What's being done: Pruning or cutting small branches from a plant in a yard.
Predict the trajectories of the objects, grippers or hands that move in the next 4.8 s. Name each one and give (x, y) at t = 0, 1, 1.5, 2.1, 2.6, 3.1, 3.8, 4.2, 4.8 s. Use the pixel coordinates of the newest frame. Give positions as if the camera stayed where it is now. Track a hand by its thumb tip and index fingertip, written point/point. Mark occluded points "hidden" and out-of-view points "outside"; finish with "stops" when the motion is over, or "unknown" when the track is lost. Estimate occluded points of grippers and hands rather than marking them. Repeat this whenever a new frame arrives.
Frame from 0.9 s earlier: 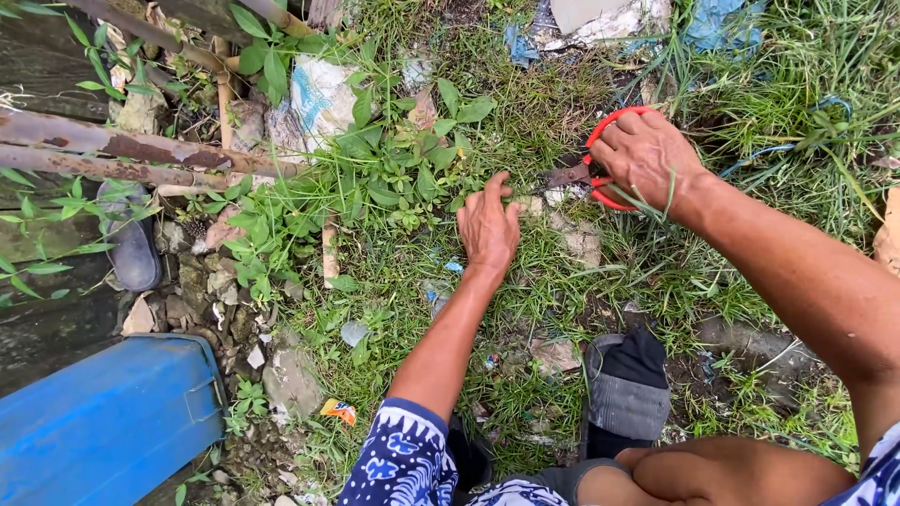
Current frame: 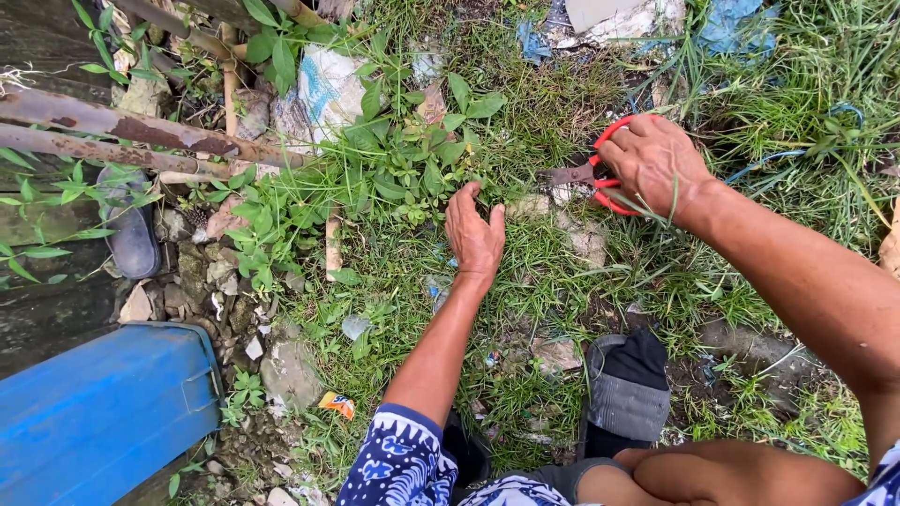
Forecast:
red-handled scissors: (593, 173) (575, 185) (557, 209) (556, 189) (541, 187) (555, 218) (521, 192) (536, 234) (558, 197)
left hand: (498, 208)/(474, 183) (479, 204)/(460, 170) (476, 201)/(452, 173) (476, 201)/(445, 175) (476, 202)/(448, 175) (465, 207)/(439, 181) (468, 210)/(444, 180) (462, 222)/(444, 193) (479, 221)/(461, 192)
right hand: (597, 194)/(608, 152) (575, 210)/(584, 161) (564, 219)/(581, 192) (559, 211)/(568, 166) (554, 190)/(553, 163) (559, 228)/(575, 204) (525, 207)/(537, 171) (543, 233)/(559, 214) (561, 215)/(569, 171)

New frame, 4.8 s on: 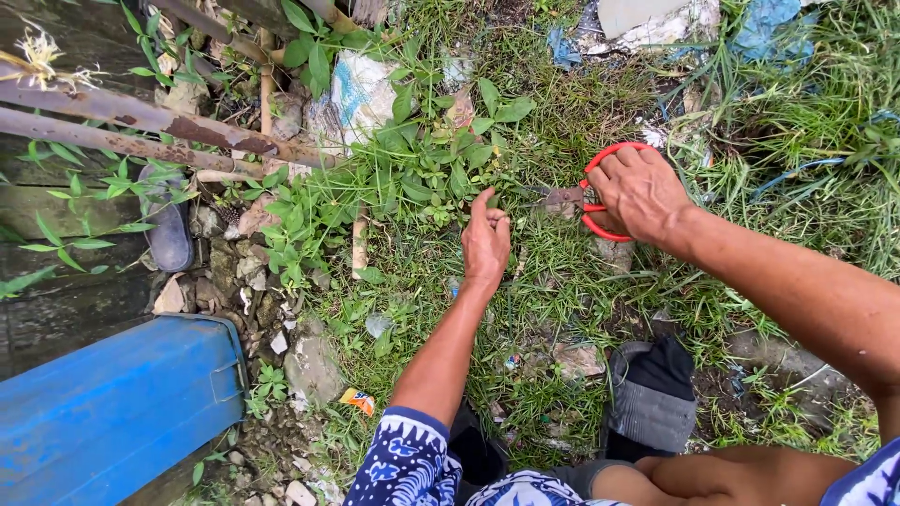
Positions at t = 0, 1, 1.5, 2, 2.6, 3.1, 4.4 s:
red-handled scissors: (585, 198) (596, 190) (607, 170) (590, 173) (587, 189) (566, 173) (581, 187)
left hand: (503, 220)/(487, 191) (521, 192)/(493, 155) (498, 177)/(477, 143) (491, 186)/(472, 156) (490, 191)/(474, 161) (494, 185)/(474, 156) (501, 208)/(478, 175)
right hand: (587, 217)/(597, 173) (603, 204)/(614, 172) (611, 190)/(629, 153) (593, 193)/(605, 150) (590, 205)/(610, 171) (575, 186)/(583, 153) (583, 212)/(595, 165)

